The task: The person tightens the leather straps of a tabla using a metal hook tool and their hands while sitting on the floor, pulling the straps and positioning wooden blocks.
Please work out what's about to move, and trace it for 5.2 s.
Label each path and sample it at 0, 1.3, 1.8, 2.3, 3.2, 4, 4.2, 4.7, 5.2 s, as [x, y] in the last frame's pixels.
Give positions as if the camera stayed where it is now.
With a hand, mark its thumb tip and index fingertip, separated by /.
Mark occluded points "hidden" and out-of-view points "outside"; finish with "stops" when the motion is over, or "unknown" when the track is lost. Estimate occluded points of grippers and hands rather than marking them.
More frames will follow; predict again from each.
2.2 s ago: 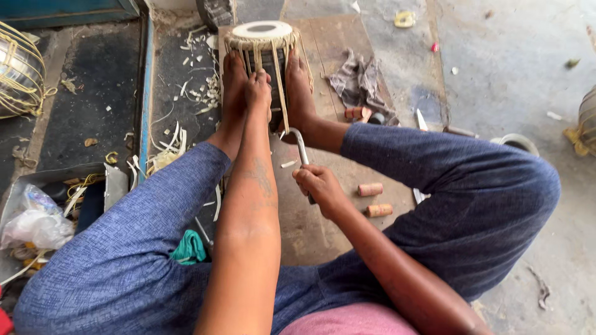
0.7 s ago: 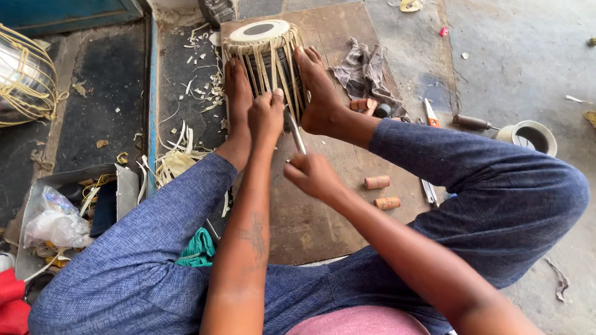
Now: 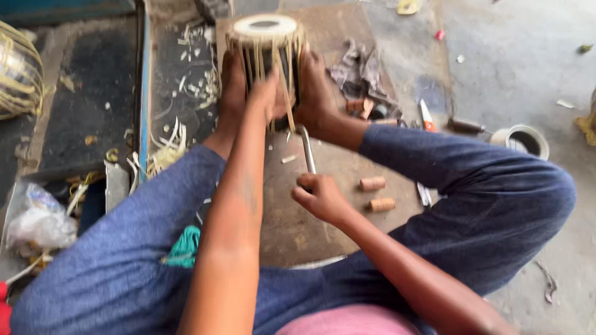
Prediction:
small black tabla with leather straps: [266, 65] [254, 58] [260, 63] [258, 57] [260, 67] [265, 69] [263, 68] [257, 67] [257, 69]
metal hook hammer tool: [309, 160] [306, 145] [301, 146] [305, 154] [288, 97] [310, 158] [308, 161] [295, 160] [283, 121]
left hand: [267, 63]/[275, 76] [265, 66]/[271, 75] [263, 62]/[267, 75] [268, 72]/[259, 86] [269, 106]/[264, 114] [263, 54]/[232, 24] [275, 55]/[246, 17] [266, 68]/[259, 73] [255, 65]/[264, 77]
right hand: [300, 184]/[313, 188] [299, 167]/[303, 181] [294, 166]/[299, 179] [296, 163]/[299, 176] [275, 138]/[280, 138] [304, 192]/[318, 196] [300, 194]/[314, 195] [286, 194]/[299, 194] [268, 162]/[279, 160]

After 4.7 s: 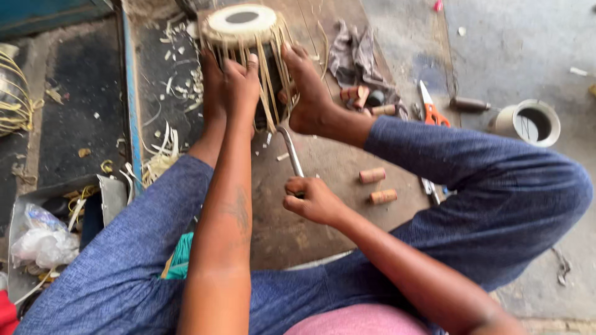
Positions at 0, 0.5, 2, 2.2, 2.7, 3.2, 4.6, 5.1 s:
small black tabla with leather straps: [250, 61] [250, 62] [249, 60] [238, 52] [248, 66] [247, 63] [242, 58] [246, 67]
metal hook hammer tool: [295, 163] [280, 119] [299, 154] [292, 154] [281, 107] [315, 161] [306, 186] [325, 179]
cylindrical wooden tuning block: hidden hidden hidden hidden hidden hidden [274, 75] [284, 109]
left hand: [260, 61]/[252, 66] [247, 58]/[258, 71] [251, 69]/[245, 82] [261, 88]/[266, 104] [255, 100]/[252, 114] [259, 45]/[249, 63] [246, 61]/[253, 61] [239, 68]/[211, 59]
right hand: [287, 200]/[301, 198] [267, 163]/[279, 160] [288, 173]/[293, 184] [285, 181]/[291, 190] [259, 132]/[267, 130] [300, 179]/[313, 181] [300, 217]/[307, 215] [297, 127]/[305, 104]

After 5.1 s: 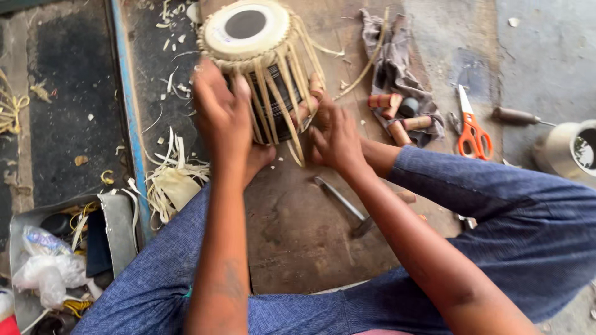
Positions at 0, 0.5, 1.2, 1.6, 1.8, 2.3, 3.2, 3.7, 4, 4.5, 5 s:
small black tabla with leather straps: [261, 73] [269, 63] [264, 62] [265, 53] [262, 54] [268, 50] [248, 51] [267, 65] [266, 58] [261, 57] [257, 18]
metal hook hammer tool: [343, 202] [343, 202] [343, 202] [343, 202] [343, 202] [343, 202] [334, 185] [309, 111] [326, 165] [319, 173] [338, 197]
cylindrical wooden tuning block: [301, 112] [306, 107] hidden hidden hidden [346, 93] [346, 93] [346, 93] [346, 93] hidden hidden
cylindrical wooden tuning block: [317, 86] [317, 86] [317, 86] [317, 86] [317, 86] [318, 69] [354, 112] [354, 112] [354, 112] hidden hidden
left hand: [253, 82]/[221, 68] [276, 43]/outside [288, 75]/[256, 16] [286, 70]/[254, 14] [285, 74]/[253, 11] [280, 77]/[255, 12] [274, 78]/[275, 86] [271, 82]/[281, 83] [265, 67]/[264, 70] [261, 63]/[268, 66] [260, 50]/[269, 51]
right hand: [315, 135]/[325, 110] [295, 115]/[318, 79] [303, 86]/[314, 85] [340, 88]/[351, 90] [326, 108]/[340, 67] [304, 78]/[317, 63] [341, 202]/[340, 192] [305, 128]/[313, 115] [304, 161]/[312, 144] [296, 171]/[313, 177] [320, 186]/[329, 203]

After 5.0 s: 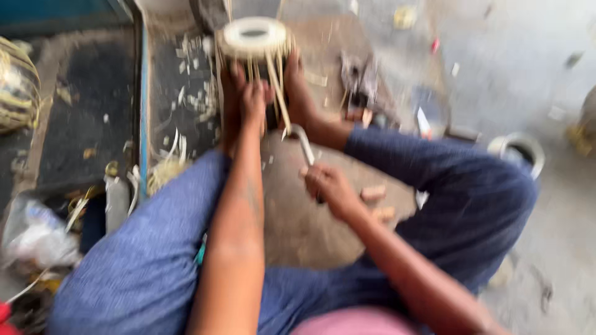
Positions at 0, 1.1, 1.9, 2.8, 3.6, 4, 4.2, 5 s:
small black tabla with leather straps: [257, 67] [255, 102] [256, 92] [266, 100] [259, 90] [259, 85] [269, 74] [267, 93]
metal hook hammer tool: [308, 154] [295, 192] [311, 186] [301, 170] [307, 184] [315, 186] [326, 176] [293, 123]
left hand: [258, 90]/[265, 92] [268, 121]/[265, 130] [265, 117]/[266, 129] [268, 98]/[274, 108] [252, 80]/[258, 84] [264, 81]/[258, 81] [276, 101]/[270, 109] [267, 130]/[266, 147]
right hand: [300, 177]/[308, 193] [281, 200]/[291, 206] [298, 193]/[308, 200] [294, 196]/[304, 199] [294, 206]/[308, 214] [295, 196]/[304, 206] [300, 196]/[310, 206] [274, 153]/[277, 152]

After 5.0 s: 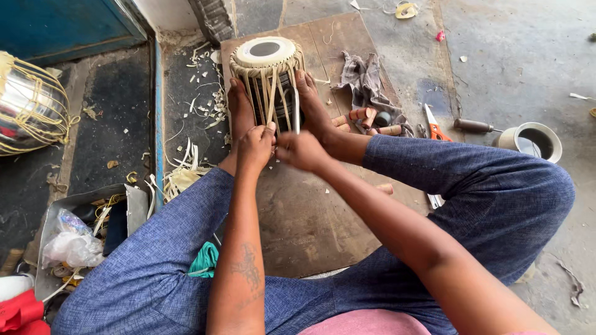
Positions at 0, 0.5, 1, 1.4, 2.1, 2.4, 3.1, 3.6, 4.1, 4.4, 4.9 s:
small black tabla with leather straps: [269, 86] [260, 78] [263, 76] [254, 76] [259, 87] [260, 86] [261, 80] [273, 74] [268, 85] [268, 82] [261, 83]
metal hook hammer tool: [296, 116] [321, 166] [317, 173] [293, 165] [318, 174] [310, 181] [305, 167] [318, 176] [299, 109] [299, 119] [310, 166]
left hand: [271, 124]/[270, 142] [257, 80]/[249, 82] [281, 63]/[254, 40] [250, 74]/[261, 85] [255, 80]/[268, 88] [260, 84]/[271, 92] [245, 65]/[235, 63] [278, 93]/[279, 102] [279, 118]/[277, 130] [279, 120]/[277, 130] [265, 67]/[279, 83]
right hand: [279, 148]/[282, 147] [312, 196]/[314, 198] [314, 218]/[325, 218] [291, 191]/[302, 191] [312, 194]/[318, 203] [302, 210]/[318, 217] [295, 190]/[304, 200] [305, 201]/[316, 210] [292, 148]/[294, 147] [289, 140]/[292, 143] [303, 200]/[314, 204]

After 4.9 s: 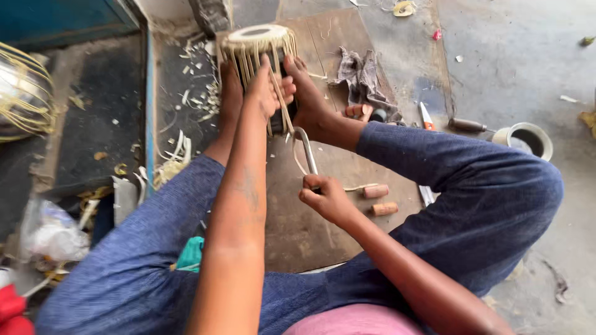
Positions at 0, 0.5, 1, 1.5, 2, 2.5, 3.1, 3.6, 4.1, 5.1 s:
small black tabla with leather straps: [262, 76] [268, 78] [266, 68] [271, 65] [273, 68] [273, 86] [272, 86] [266, 67] [267, 75] [272, 83]
metal hook hammer tool: [310, 160] [307, 165] [305, 151] [327, 159] [311, 166] [315, 177] [321, 187] [297, 120] [292, 82] [321, 180]
left hand: [266, 61]/[280, 77] [274, 88]/[281, 93] [272, 82]/[277, 91] [282, 77]/[291, 80] [278, 63]/[285, 75] [283, 69]/[285, 76] [307, 141]/[302, 156] [273, 130]/[267, 136] [268, 134]/[270, 143] [283, 59]/[262, 22]
right hand: [302, 194]/[312, 198] [300, 185]/[315, 188] [290, 171]/[298, 171] [323, 186]/[328, 197] [305, 192]/[311, 201] [306, 188]/[309, 197] [316, 196]/[320, 206] [282, 156]/[290, 156] [281, 111]/[285, 121] [313, 216]/[326, 215]

